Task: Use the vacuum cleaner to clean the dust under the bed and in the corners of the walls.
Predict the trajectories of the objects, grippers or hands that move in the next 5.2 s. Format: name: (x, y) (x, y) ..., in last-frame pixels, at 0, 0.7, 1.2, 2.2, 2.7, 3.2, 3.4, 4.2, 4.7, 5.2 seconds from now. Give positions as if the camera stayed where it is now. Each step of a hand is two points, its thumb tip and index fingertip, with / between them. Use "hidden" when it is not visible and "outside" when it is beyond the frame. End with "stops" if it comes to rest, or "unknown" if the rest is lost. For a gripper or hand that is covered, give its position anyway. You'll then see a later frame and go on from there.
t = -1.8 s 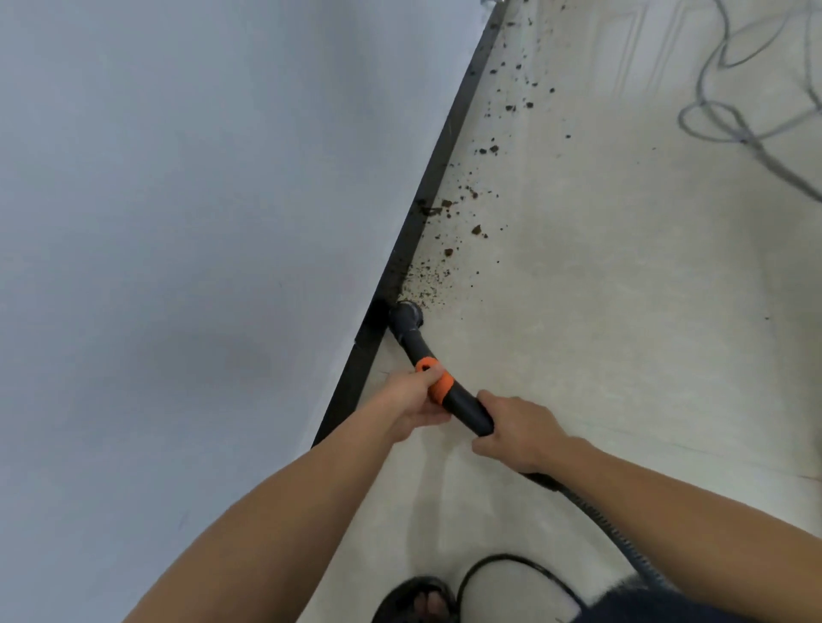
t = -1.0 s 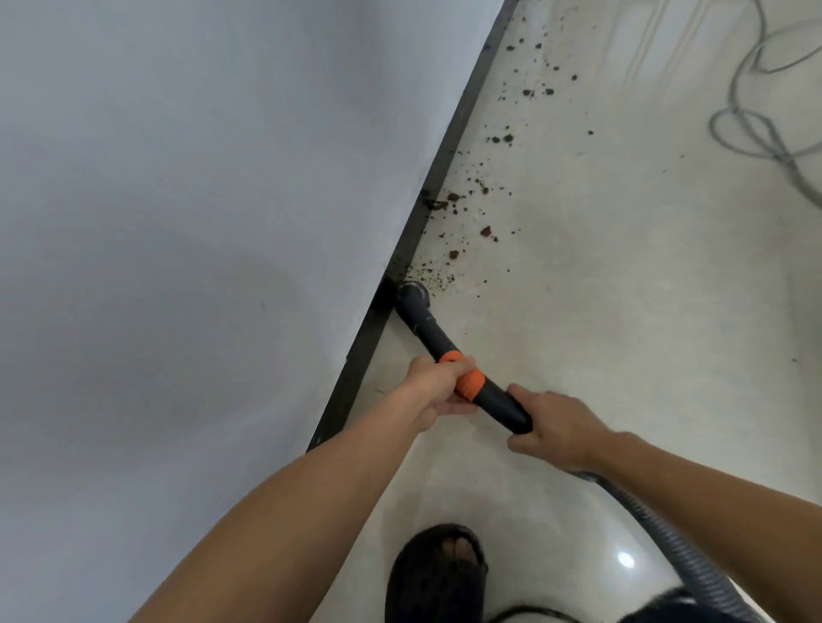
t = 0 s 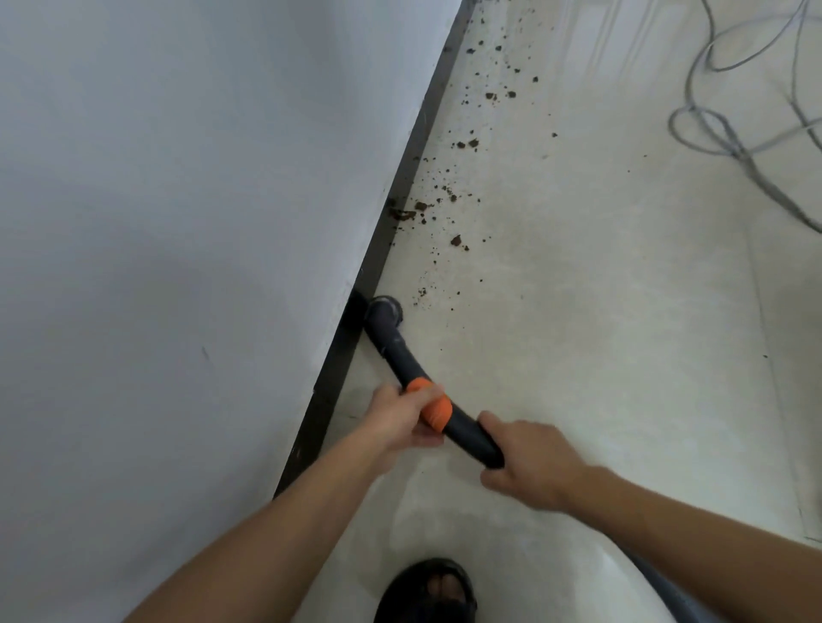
black vacuum wand with orange collar and hose: (432, 406) (458, 325) (471, 479) (469, 405) (434, 398) (557, 358) (501, 344) (491, 328) (468, 278) (466, 287)
left hand: (441, 389)/(428, 398) (466, 308)/(448, 317) (480, 462)/(465, 471) (483, 385)/(465, 396) (446, 376)/(431, 386) (572, 340)/(551, 349) (511, 325)/(500, 339) (498, 308)/(487, 330) (475, 260)/(467, 274) (469, 268)/(464, 284)
right hand: (480, 469)/(482, 438) (487, 387)/(498, 364) (519, 551)/(524, 520) (505, 485)/(518, 458) (472, 473)/(482, 444) (591, 433)/(607, 416) (542, 404)/(550, 383) (549, 374)/(543, 353) (508, 321)/(511, 300) (508, 328)/(508, 308)

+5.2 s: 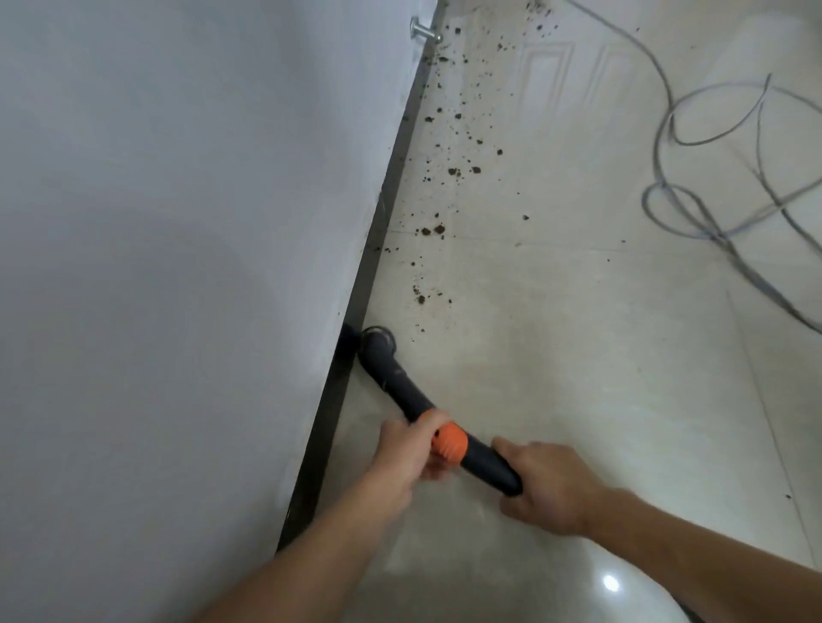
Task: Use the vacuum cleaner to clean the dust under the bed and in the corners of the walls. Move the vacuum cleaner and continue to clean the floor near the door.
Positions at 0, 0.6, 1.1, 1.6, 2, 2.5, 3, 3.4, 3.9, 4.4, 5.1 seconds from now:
black vacuum wand with orange collar and hose: (446, 438) (481, 436) (454, 454) (467, 437) (769, 506) hidden hidden hidden hidden hidden hidden
left hand: (447, 415)/(442, 429) (485, 411)/(477, 427) (456, 427)/(448, 439) (488, 422)/(477, 420) outside/(796, 499) unknown
right hand: (500, 496)/(498, 466) (532, 502)/(533, 472) (510, 521)/(511, 495) (493, 548)/(514, 512) outside unknown

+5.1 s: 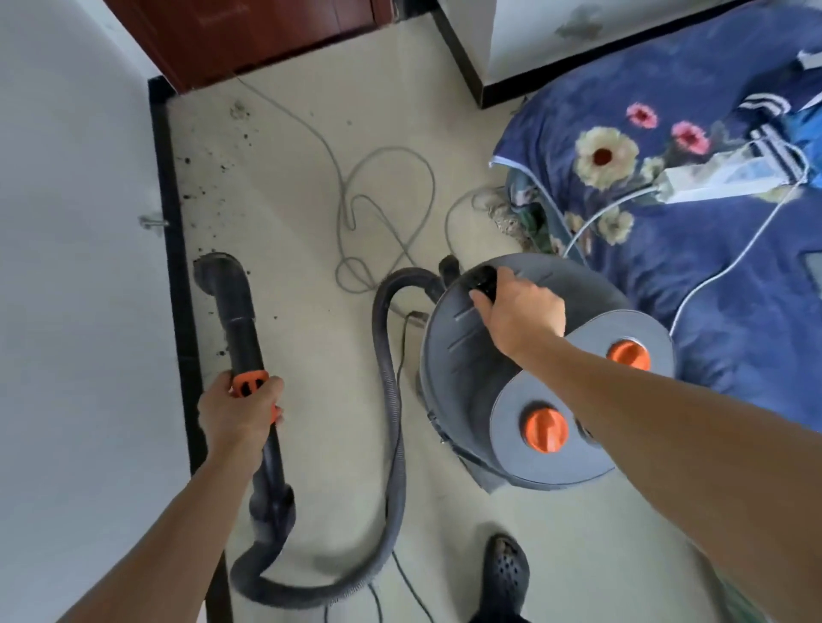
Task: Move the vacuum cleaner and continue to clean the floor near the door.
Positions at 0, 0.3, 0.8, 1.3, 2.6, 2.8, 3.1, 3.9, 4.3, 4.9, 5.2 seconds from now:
black vacuum wand with orange collar and hose: (253, 390) (233, 376) (106, 367) (8, 398) (218, 480) (219, 525) (227, 497) (207, 405) (235, 411) (227, 398) (221, 472)
gray vacuum canister with orange knobs: (539, 375) (540, 361) (630, 366) stops
left hand: (277, 381)/(264, 378) (258, 367)/(245, 362) (132, 361)/(123, 357) (29, 402)/(19, 386) (212, 521)/(208, 521) (223, 561)/(218, 563) (229, 537)/(222, 540) (215, 431)/(208, 433) (231, 442)/(224, 441) (231, 432)/(224, 431) (219, 507)/(211, 505)
right hand: (478, 285)/(504, 281) (481, 277)/(509, 278) (340, 365)/(352, 342) (133, 351)/(146, 361) (209, 444)/(219, 447) (202, 488)/(213, 488) (209, 465)/(219, 466) (187, 380)/(195, 383) (226, 380)/(230, 384) (213, 372)/(217, 375) (202, 442)/(214, 443)

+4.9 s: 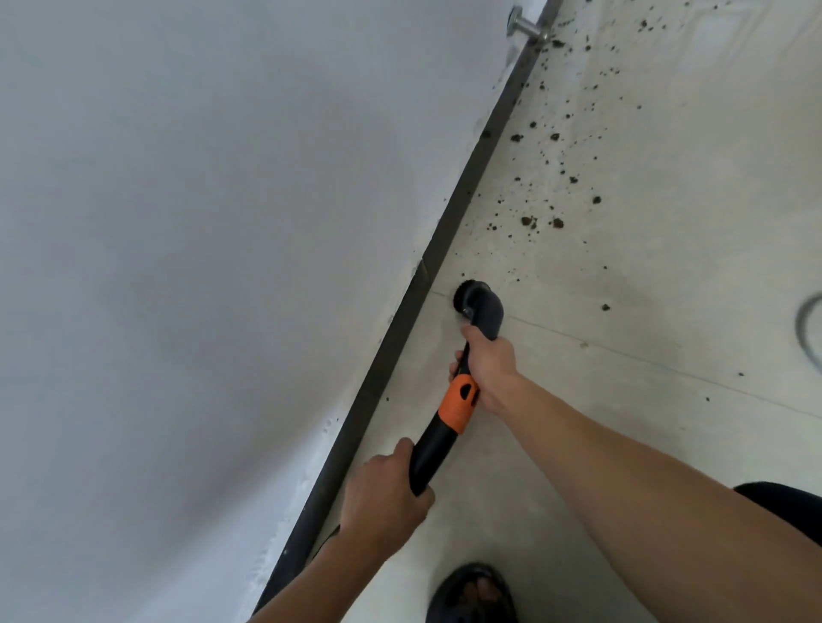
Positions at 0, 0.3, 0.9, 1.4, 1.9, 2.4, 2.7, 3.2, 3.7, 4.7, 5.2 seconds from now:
black vacuum wand with orange collar and hose: (459, 402) (360, 538) (415, 563) (454, 495) (456, 553) (619, 426) (577, 430) (530, 444) (566, 366) (562, 280) (580, 259)
left hand: (428, 480)/(416, 463) outside/(307, 600) (342, 617)/(339, 593) (393, 567)/(387, 554) (388, 613)/(393, 595) (540, 462)/(542, 446) (515, 469)/(515, 450) (473, 506)/(480, 492) (489, 454)/(491, 421) (503, 371)/(494, 356) (521, 371)/(516, 341)
right hand: (461, 332)/(464, 344) (366, 442)/(378, 453) (460, 479)/(462, 498) (487, 412)/(487, 432) (529, 481)/(524, 505) (662, 370)/(651, 391) (622, 370)/(606, 390) (580, 371)/(568, 392) (578, 322)/(580, 336) (523, 281)/(534, 283) (545, 260)/(555, 262)

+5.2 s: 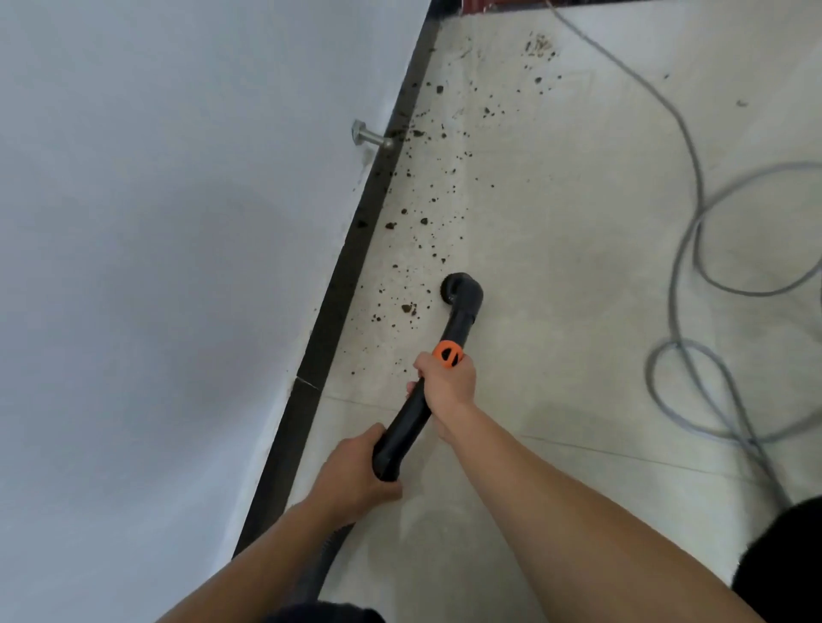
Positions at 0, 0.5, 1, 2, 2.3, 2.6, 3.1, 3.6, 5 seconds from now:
black vacuum wand with orange collar and hose: (446, 357) (371, 480) (366, 391) (321, 447) (348, 360) (334, 480) (360, 324) (433, 362) (403, 334)
left hand: (404, 488)/(397, 454) outside/(290, 612) (325, 543)/(313, 520) outside/(266, 596) (322, 502)/(305, 470) outside (342, 451)/(323, 434) (385, 484)/(371, 460) (389, 456)/(370, 442)
right hand: (414, 362)/(429, 358) (335, 487)/(356, 478) (335, 406)/(352, 401) (273, 463)/(299, 461) (317, 377)/(330, 375) (293, 505)/(317, 495) (336, 342)/(339, 341) (403, 373)/(410, 371) (379, 347)/(390, 347)

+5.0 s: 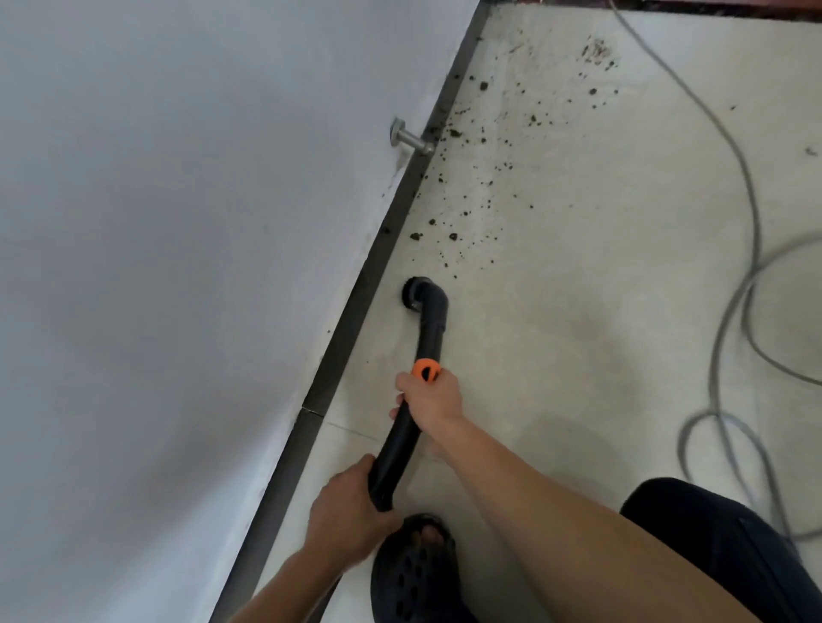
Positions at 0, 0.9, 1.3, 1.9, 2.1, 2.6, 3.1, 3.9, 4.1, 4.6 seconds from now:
black vacuum wand with orange collar and hose: (425, 374) (526, 289) (440, 268) (440, 411) (443, 358) (404, 321) (342, 481) (548, 253) (473, 257) (433, 229)
left hand: (400, 516)/(379, 493) (472, 397)/(462, 374) (423, 386)/(406, 366) (374, 476)/(375, 473) (397, 473)/(388, 455) (368, 450)/(357, 431) (283, 610)/(306, 578) (482, 341)/(473, 316) (437, 355)/(419, 342) (420, 327)/(400, 316)
right hand: (397, 382)/(408, 382) (497, 290)/(504, 295) (411, 275)/(421, 280) (423, 388)/(433, 405) (420, 347)/(428, 360) (376, 310)/(387, 331) (312, 466)/(333, 481) (523, 247)/(529, 263) (450, 253)/(456, 268) (412, 228)/(421, 238)

